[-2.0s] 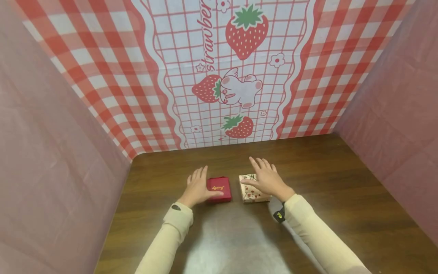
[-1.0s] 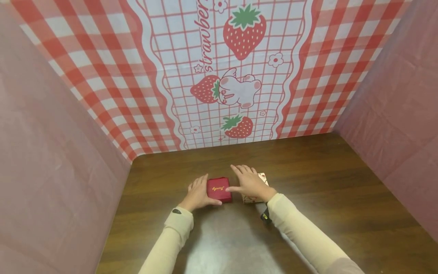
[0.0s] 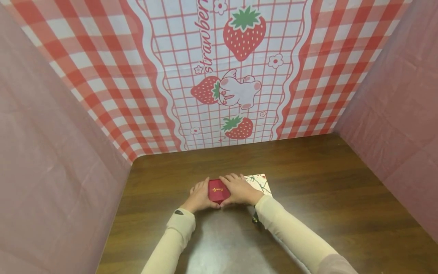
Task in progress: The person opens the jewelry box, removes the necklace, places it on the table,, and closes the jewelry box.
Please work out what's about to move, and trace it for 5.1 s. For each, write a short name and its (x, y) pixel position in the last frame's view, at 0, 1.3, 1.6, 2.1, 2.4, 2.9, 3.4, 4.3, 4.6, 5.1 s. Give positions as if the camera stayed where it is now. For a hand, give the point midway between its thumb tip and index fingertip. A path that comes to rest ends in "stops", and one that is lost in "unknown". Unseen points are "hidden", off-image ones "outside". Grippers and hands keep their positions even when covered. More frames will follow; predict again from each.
red jewelry box lid with gold lettering: (218, 190) (218, 190) (218, 189) (218, 187) (220, 185) (221, 183) stops
right hand: (224, 190) (224, 191) (225, 191) (226, 187) (227, 186) (229, 184) stops

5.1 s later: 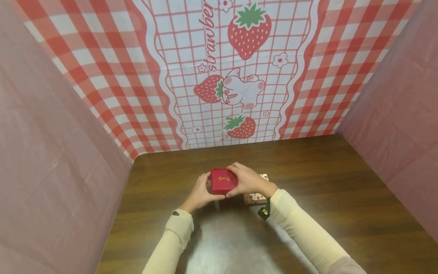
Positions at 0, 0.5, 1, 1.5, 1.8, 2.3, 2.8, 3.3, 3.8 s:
red jewelry box lid with gold lettering: (224, 180) (229, 176) (229, 175) (230, 174) (230, 173) (230, 174) (229, 174) (233, 169) (238, 166)
red jewelry box base with black lining: (222, 193) (223, 189) (222, 188) (222, 187) stops
right hand: (230, 181) (234, 177) (235, 176) (235, 175) (236, 175) (235, 176) (234, 176) (238, 172) (244, 168)

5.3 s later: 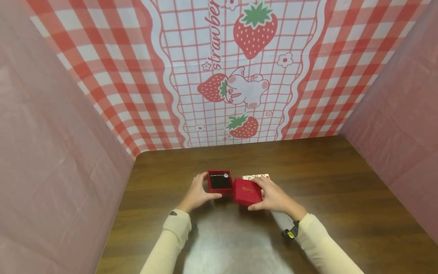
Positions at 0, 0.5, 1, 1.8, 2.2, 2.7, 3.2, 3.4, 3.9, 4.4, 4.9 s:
red jewelry box lid with gold lettering: (247, 191) (249, 201) (248, 212) (247, 225) stops
right hand: (252, 194) (255, 204) (254, 214) (254, 226) (253, 228) (252, 226) (250, 217) (250, 210) (249, 198) (245, 188) (240, 183)

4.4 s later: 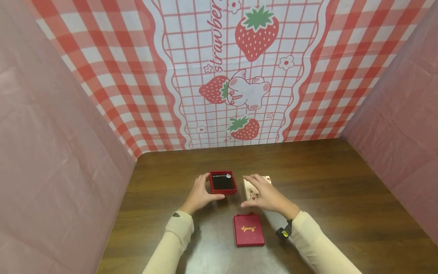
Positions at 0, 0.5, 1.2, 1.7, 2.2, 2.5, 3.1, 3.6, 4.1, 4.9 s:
right hand: (246, 190) (241, 185) (238, 182) (236, 181) (235, 183) (235, 184) (235, 183) (233, 184) (232, 185) (232, 191)

